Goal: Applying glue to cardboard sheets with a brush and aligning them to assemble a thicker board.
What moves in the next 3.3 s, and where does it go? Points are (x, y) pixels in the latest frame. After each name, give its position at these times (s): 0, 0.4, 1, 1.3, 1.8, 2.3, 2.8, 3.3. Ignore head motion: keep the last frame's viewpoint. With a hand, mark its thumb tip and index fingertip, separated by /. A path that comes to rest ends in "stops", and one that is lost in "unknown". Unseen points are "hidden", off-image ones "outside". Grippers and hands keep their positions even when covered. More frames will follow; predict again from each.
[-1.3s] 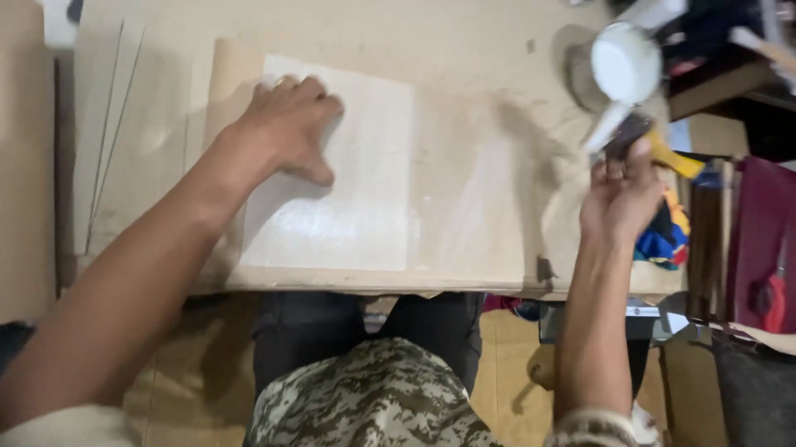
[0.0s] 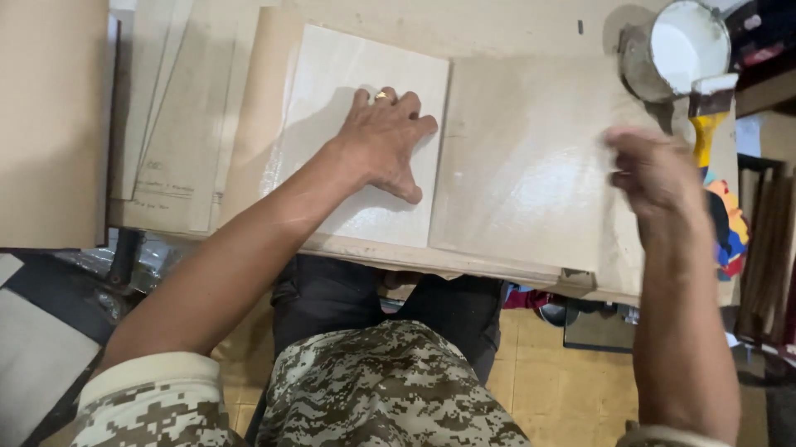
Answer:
pale cardboard sheet: (525, 159) (605, 168) (505, 165) (505, 165) (507, 159) (508, 159) (511, 173) (497, 181)
left hand: (410, 201)/(426, 139) (409, 200)/(424, 136) (407, 202)/(443, 127) (409, 203)/(439, 134) (407, 205)/(436, 141) (408, 206)/(434, 141) (415, 207)/(440, 132) (402, 198)/(435, 136)
right hand: (613, 142)/(617, 134) (719, 203)/(712, 189) (577, 193)/(578, 182) (576, 194)/(578, 182) (580, 195)/(583, 184) (558, 194)/(583, 182) (551, 208)/(574, 194) (542, 209)/(563, 198)

